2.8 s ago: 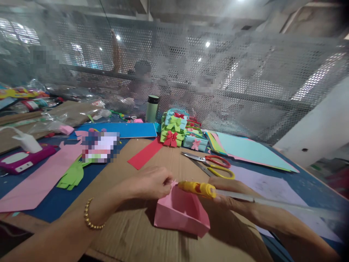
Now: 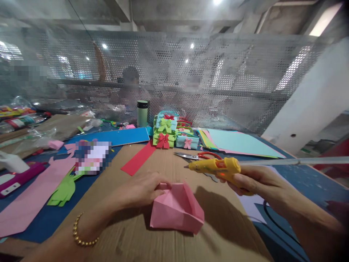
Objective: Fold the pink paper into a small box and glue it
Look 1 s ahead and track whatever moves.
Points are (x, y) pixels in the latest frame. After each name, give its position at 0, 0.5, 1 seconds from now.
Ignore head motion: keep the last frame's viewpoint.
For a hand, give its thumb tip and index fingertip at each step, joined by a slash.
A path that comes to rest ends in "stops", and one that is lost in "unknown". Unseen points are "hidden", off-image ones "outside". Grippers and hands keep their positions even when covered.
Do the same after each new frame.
yellow hot glue gun: (221, 167) (205, 176) (199, 183)
left hand: (172, 193)/(177, 192) (173, 194)/(173, 191) (169, 192)/(167, 203)
right hand: (230, 176)/(230, 189) (214, 186)/(208, 191) (209, 192)/(197, 186)

